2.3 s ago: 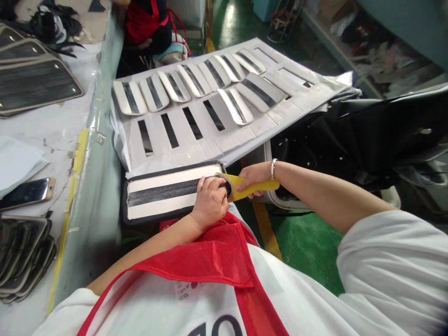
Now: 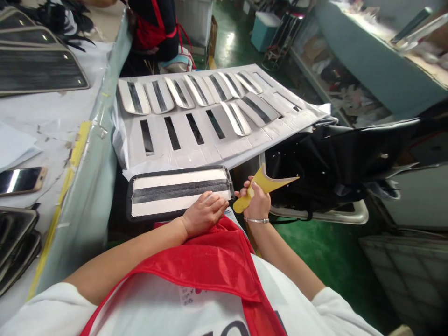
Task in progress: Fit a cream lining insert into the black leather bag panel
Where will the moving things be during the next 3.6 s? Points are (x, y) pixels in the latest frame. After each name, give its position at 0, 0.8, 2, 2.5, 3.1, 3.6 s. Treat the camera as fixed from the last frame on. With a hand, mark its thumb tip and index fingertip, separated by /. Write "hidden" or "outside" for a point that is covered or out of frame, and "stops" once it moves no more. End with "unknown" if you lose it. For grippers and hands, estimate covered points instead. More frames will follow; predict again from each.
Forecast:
yellow plastic scraper tool: (260, 184) (236, 167) (239, 166) (254, 181) (251, 178) (248, 175)
right hand: (252, 182)/(252, 179) (228, 170)/(228, 169) (232, 167)/(234, 166) (245, 177)/(247, 176) (242, 173)/(244, 174) (237, 174)/(240, 172)

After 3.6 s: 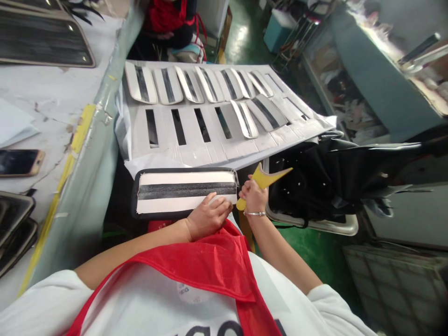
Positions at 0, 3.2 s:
black bag panel with cream lining insert: (186, 192) (113, 225)
left hand: (227, 216)/(234, 207) outside
right hand: (248, 178)/(250, 177) (63, 198)/(48, 180)

